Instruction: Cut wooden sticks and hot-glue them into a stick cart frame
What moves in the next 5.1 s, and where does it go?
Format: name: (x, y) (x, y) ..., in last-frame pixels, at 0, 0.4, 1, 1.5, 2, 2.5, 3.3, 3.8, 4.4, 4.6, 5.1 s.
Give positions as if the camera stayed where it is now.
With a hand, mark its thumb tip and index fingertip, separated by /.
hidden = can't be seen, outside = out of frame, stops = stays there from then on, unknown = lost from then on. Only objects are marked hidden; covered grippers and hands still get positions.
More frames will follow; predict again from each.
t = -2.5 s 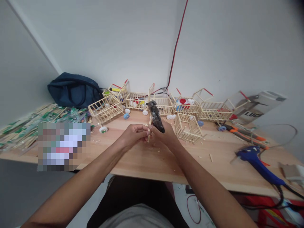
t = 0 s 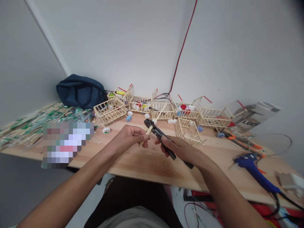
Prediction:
black cutting pliers: (160, 136) (160, 136) (159, 140) (160, 141) (168, 130) (155, 131) (153, 124) (149, 124) (161, 119) (161, 121) (155, 124)
bunch of wooden sticks: (147, 134) (147, 136) (148, 139) (148, 140) (138, 128) (134, 125) (145, 132) (145, 134) (144, 134) (145, 133) (147, 136)
left hand: (152, 137)/(148, 144) (151, 139)/(148, 145) (151, 143)/(147, 151) (152, 144)/(149, 149) (143, 129)/(141, 132) (138, 124)/(136, 126) (148, 134)/(147, 133) (149, 133)/(148, 133) (148, 136)/(144, 137) (149, 137)/(144, 139) (150, 139)/(148, 139)
right hand: (161, 138)/(158, 148) (160, 140)/(160, 151) (158, 143)/(166, 154) (159, 144)/(165, 153) (166, 137)/(170, 142) (165, 135)/(163, 134) (150, 135)/(150, 138) (148, 134)/(148, 140) (156, 127)/(157, 130) (156, 128)/(156, 131) (150, 133)/(150, 131)

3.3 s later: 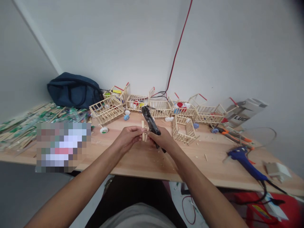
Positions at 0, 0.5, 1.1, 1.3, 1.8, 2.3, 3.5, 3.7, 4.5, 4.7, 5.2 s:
black cutting pliers: (151, 122) (147, 123) (159, 117) (159, 119) (153, 122) (151, 126) (155, 124) (157, 121) (149, 134) (149, 137) (172, 144)
bunch of wooden sticks: (143, 130) (143, 133) (142, 132) (143, 132) (145, 134) (146, 136) (149, 139) (150, 140) (146, 140) (147, 141) (151, 139)
left hand: (147, 132)/(146, 132) (147, 131)/(146, 132) (147, 134)/(143, 136) (147, 135)/(143, 137) (149, 137)/(146, 137) (148, 137)/(150, 137) (153, 139)/(152, 142) (155, 138)/(155, 142) (150, 136)/(149, 134) (151, 138)/(148, 137) (154, 145)/(154, 150)
right hand: (149, 133)/(148, 136) (146, 133)/(147, 139) (154, 125)/(155, 128) (154, 126)/(155, 129) (148, 131)/(148, 129) (148, 132)/(150, 133) (151, 131)/(153, 133) (151, 130)/(155, 133) (147, 142)/(152, 137) (148, 145)/(152, 141) (172, 148)/(173, 156)

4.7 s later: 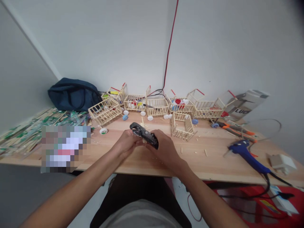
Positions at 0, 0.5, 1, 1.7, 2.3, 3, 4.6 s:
black cutting pliers: (146, 136) (168, 142) (164, 143) (166, 144) (167, 144) (169, 144) (153, 140)
bunch of wooden sticks: (144, 139) (147, 136) (149, 147) (150, 148) (151, 148) (153, 148) (141, 144)
left hand: (147, 136)/(146, 135) (150, 142)/(151, 147) (154, 151)/(155, 151) (155, 152)/(157, 152) (155, 152)/(158, 152) (159, 152)/(158, 152) (146, 147)/(146, 148)
right hand: (146, 143)/(149, 139) (168, 144)/(171, 153) (165, 145)/(167, 157) (166, 147)/(171, 158) (168, 146)/(172, 159) (167, 147)/(178, 159) (153, 145)/(164, 149)

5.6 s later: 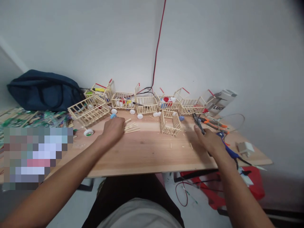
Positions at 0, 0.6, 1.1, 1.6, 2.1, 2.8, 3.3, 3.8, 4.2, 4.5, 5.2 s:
unfinished wooden stick cart frame: (171, 123) (171, 123) (171, 123) (170, 122) (174, 129) (162, 139) (156, 138) (154, 138) (152, 138) stops
left hand: (123, 123)/(122, 128) (131, 130)/(125, 126) (125, 127)/(125, 127) (126, 128)/(123, 126) (130, 123)/(128, 117) (152, 146)/(151, 126) (151, 143)/(146, 126) (148, 135)/(144, 123) (147, 134)/(143, 126) (147, 129)/(145, 127) (142, 124)/(142, 130)

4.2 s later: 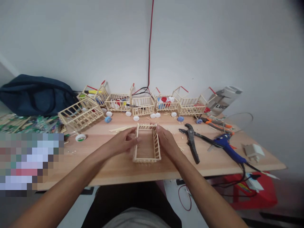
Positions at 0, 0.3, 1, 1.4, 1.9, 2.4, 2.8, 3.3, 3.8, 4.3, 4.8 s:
black cutting pliers: (192, 137) (192, 137) (192, 137) (192, 137) (192, 137) (192, 137) (192, 137) (192, 137) (192, 137) (185, 133) (172, 148)
unfinished wooden stick cart frame: (147, 143) (146, 143) (140, 144) (139, 142) (144, 152) stops
short wooden stick: hidden hidden hidden hidden hidden hidden (119, 121) (156, 142) (125, 105) (127, 110) (127, 109)
left hand: (141, 139)/(139, 129) (141, 134)/(140, 131) (136, 128)/(137, 134) (135, 126)/(137, 131) (118, 129)/(121, 129) (118, 129)/(119, 133) (121, 123)/(121, 123) (155, 145)/(158, 145) (126, 110)/(125, 109) (128, 113)/(128, 112) (127, 113)/(128, 111)
right hand: (158, 126)/(151, 133) (157, 126)/(149, 128) (154, 126)/(147, 123) (164, 123)/(154, 121) (169, 121)/(160, 124) (178, 120)/(169, 119) (186, 127)/(182, 122) (160, 143)/(155, 143) (232, 144)/(226, 141) (199, 143)/(201, 145) (229, 149)/(233, 145)

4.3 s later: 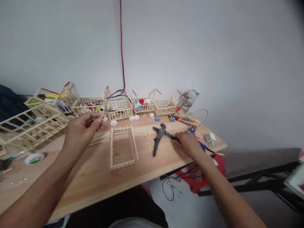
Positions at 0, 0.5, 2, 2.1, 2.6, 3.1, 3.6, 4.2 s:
black cutting pliers: (161, 134) (150, 151) stops
blue hot glue gun: (193, 133) (192, 135) (159, 123) (159, 123) (155, 125) (151, 126) (152, 126) (149, 127)
short wooden stick: (101, 117) (101, 115) (135, 150) (135, 150) (123, 129) (126, 129) (115, 124) (124, 130)
left hand: (103, 120)/(103, 119) (101, 120)/(102, 117) (149, 152)/(142, 163) (149, 152)/(143, 166) (139, 133)/(136, 131) (141, 133)/(140, 133) (136, 130)/(131, 133) (138, 131)/(136, 136)
right hand: (174, 140)/(176, 141) (195, 140)/(198, 136) (158, 135)/(161, 122) (158, 135)/(161, 122) (154, 136)/(158, 123) (153, 136)/(154, 123) (153, 136)/(155, 123) (151, 137)/(153, 124)

